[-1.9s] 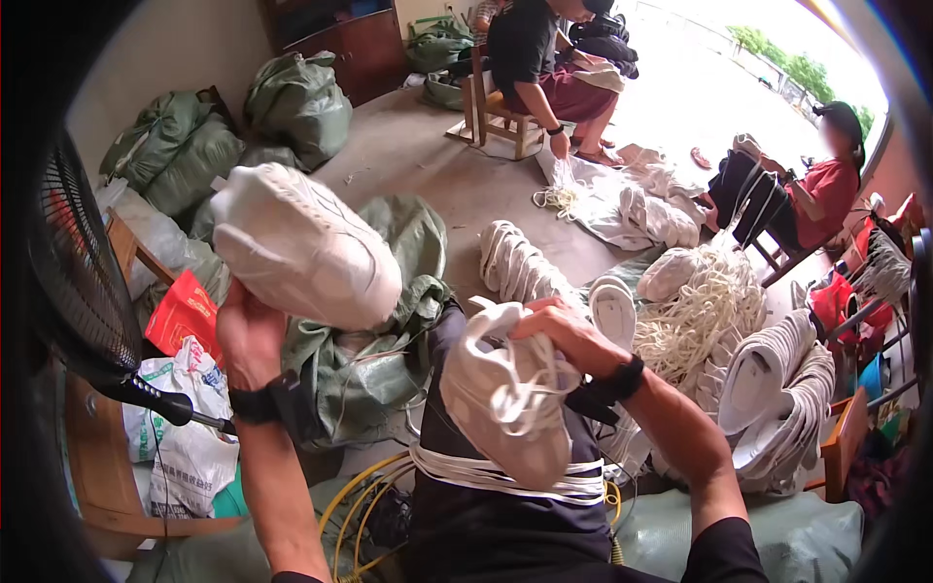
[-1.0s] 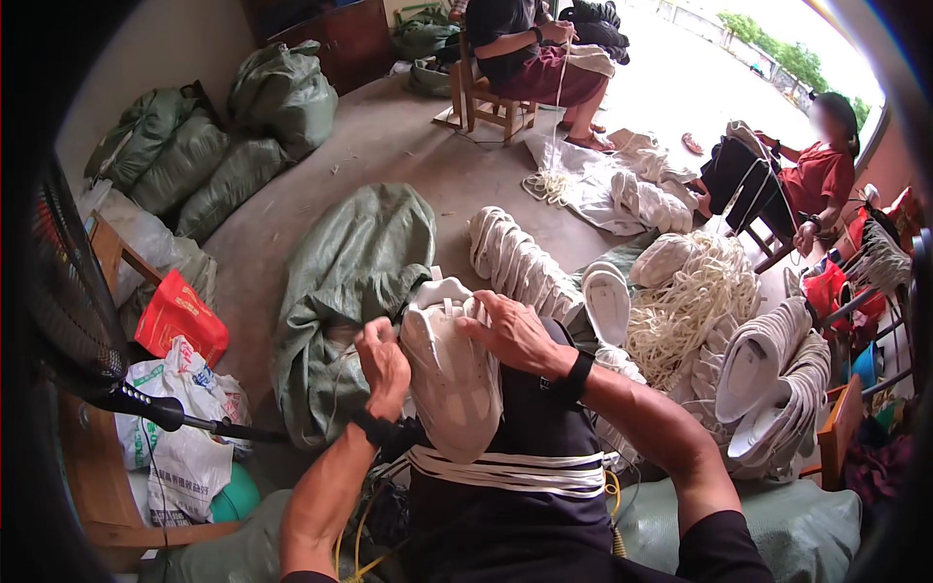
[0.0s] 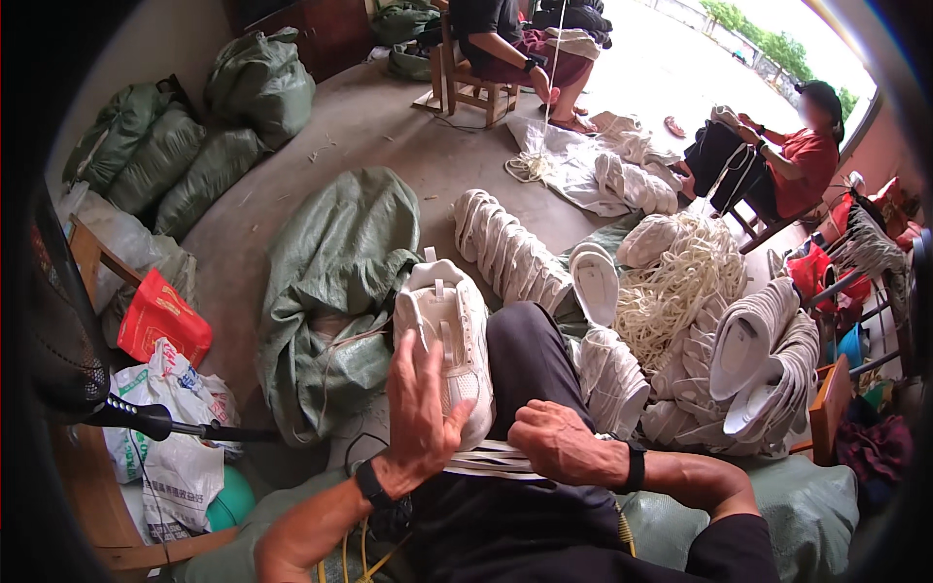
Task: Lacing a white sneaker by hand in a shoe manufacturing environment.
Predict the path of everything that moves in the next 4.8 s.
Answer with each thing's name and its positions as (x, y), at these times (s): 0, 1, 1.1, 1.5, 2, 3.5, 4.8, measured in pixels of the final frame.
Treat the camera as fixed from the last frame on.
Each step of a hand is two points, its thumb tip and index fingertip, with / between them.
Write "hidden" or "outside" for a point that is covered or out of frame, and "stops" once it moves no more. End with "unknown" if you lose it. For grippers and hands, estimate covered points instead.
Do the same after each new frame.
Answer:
white sneaker upper: (445, 350) (457, 367) (457, 367) (457, 367) (457, 367) (450, 352) (452, 349)
flat white shoelace: hidden (518, 448) (520, 447) (597, 379) (549, 357) (485, 388) (566, 374)
left hand: (464, 396)/(419, 339) (497, 454)/(506, 440) (499, 454)/(509, 440) (458, 452)/(452, 479) (436, 449)/(440, 465) (470, 397)/(419, 344) (454, 368)/(423, 334)
right hand: (525, 452)/(526, 448) (543, 449)/(542, 446) (542, 449)/(543, 447) (741, 297)/(736, 303) (658, 312)/(653, 298) (497, 382)/(501, 377) (483, 365)/(485, 359)

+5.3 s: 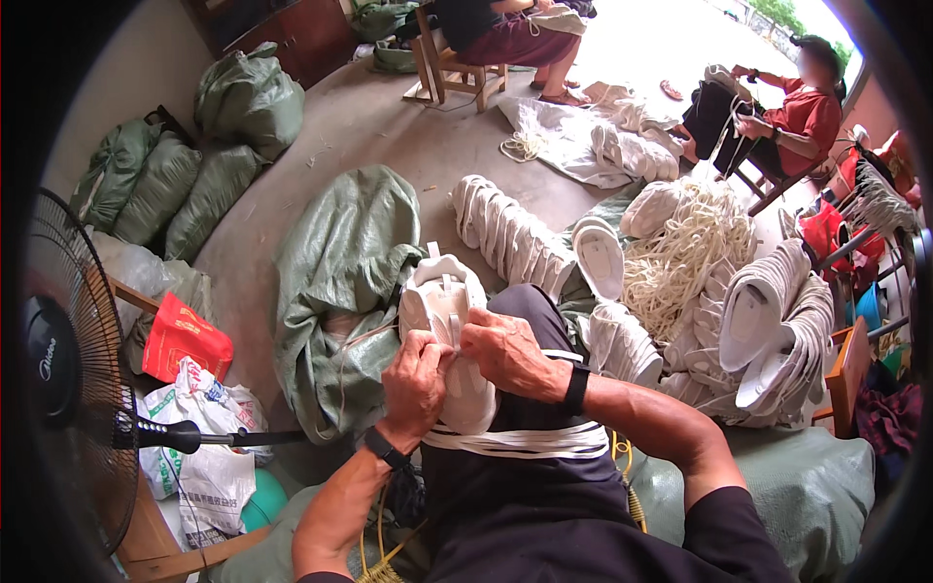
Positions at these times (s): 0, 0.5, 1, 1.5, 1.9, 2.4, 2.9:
flat white shoelace: (557, 354) (417, 355) (449, 356) (441, 365) (440, 370) (446, 356) (465, 354)
left hand: (452, 356)/(445, 352) (225, 381)/(235, 366) (159, 560)/(167, 568) (129, 559)/(130, 560) (140, 557)/(138, 547) (226, 521)/(225, 498) (464, 387)/(478, 386)
right hand: (470, 350)/(473, 346) (558, 350)/(560, 349) (795, 257)/(794, 263) (858, 282)/(853, 285) (800, 257)/(789, 253) (635, 342)/(620, 338) (486, 416)/(480, 401)

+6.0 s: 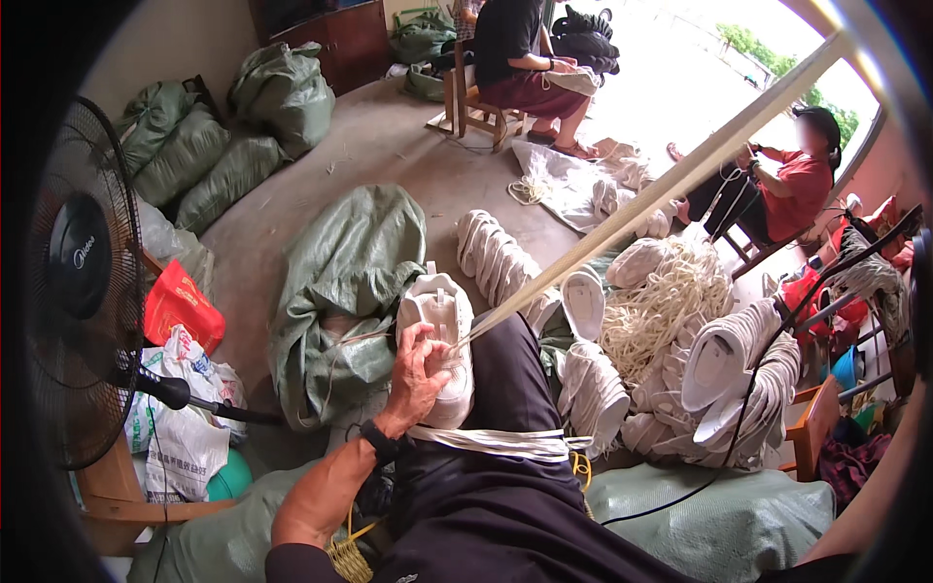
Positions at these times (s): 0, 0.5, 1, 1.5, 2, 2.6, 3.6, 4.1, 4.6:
flat white shoelace: hidden hidden (504, 349) (500, 347) (461, 356) (455, 362) (455, 363) (445, 345) (444, 341)
left hand: (446, 374)/(444, 350) (456, 354)/(445, 349) (388, 357)/(400, 365) (434, 349)/(430, 338) (344, 365)/(337, 352) (446, 364)/(443, 356) (450, 363)/(449, 353) (447, 369)/(451, 351) (447, 369)/(447, 357)

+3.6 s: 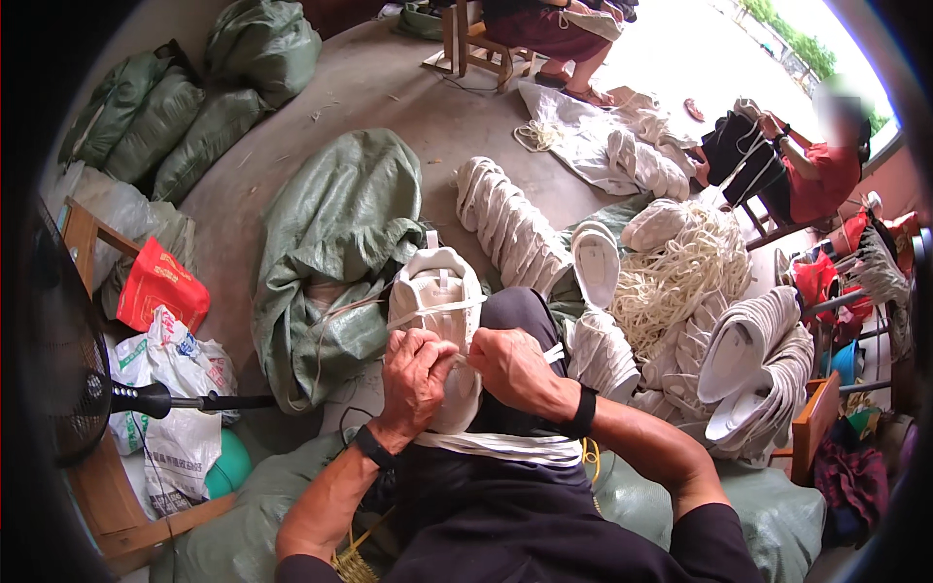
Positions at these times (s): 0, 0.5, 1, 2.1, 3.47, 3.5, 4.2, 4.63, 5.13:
flat white shoelace: (461, 354) (450, 337) (447, 329) (446, 337) (490, 363) (491, 363) (489, 363) (461, 327) (491, 362)
right hand: (479, 362)/(487, 357) (472, 358)/(457, 351) (480, 359)/(483, 357) (478, 368)/(481, 360) (477, 268)/(474, 291) (478, 265)/(475, 289) (473, 295)/(460, 277) (461, 337)/(473, 345) (480, 288)/(480, 295)

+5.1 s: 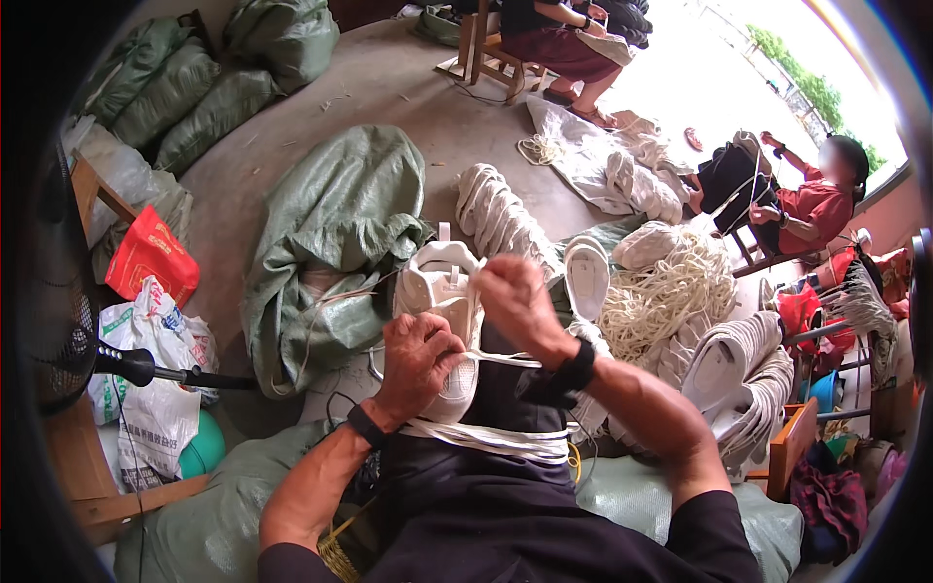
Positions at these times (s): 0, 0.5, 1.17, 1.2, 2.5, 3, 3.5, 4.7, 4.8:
flat white shoelace: (484, 354) (543, 242) (467, 188) (456, 186) (470, 325) (442, 346) (436, 351) (443, 346) (442, 345)
left hand: (460, 358)/(458, 350) (461, 356)/(458, 350) (459, 354)/(451, 350) (459, 354)/(451, 350) (424, 302)/(418, 298) (131, 487)/(136, 496) unknown
right hand: (479, 282)/(478, 289) outside (852, 108)/(841, 107) (854, 111)/(842, 111) (592, 295)/(586, 296) (555, 289)/(548, 291) (536, 288)/(528, 289) (444, 398)/(439, 382) (443, 400)/(438, 385)

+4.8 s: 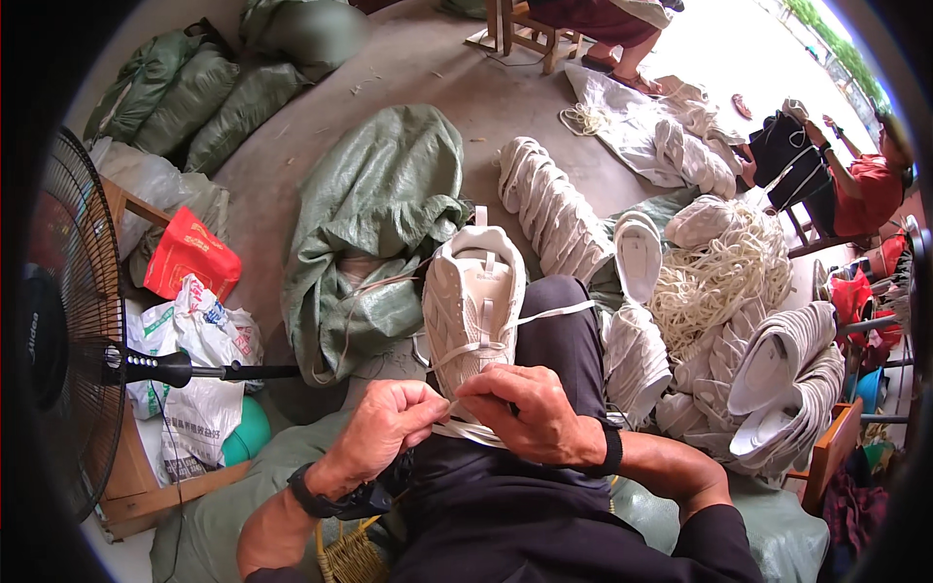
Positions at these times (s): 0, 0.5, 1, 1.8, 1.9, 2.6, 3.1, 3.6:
flat white shoelace: (474, 347) (467, 345) (469, 349) (470, 348) (471, 348) (464, 340) (462, 341) (593, 291)
left hand: (444, 396)/(450, 417) (437, 354)/(435, 360) (456, 362)/(449, 368) (453, 349)/(456, 363) (457, 344)/(460, 359) (441, 358)/(440, 342) (458, 360)/(456, 341) (456, 355)/(455, 344)
right hand: (473, 408)/(467, 392) (496, 388)/(482, 350) (501, 398)/(483, 350) (494, 386)/(481, 350) (493, 386)/(480, 351) (471, 349)/(465, 347) (465, 347)/(462, 346) (802, 215)/(799, 192)

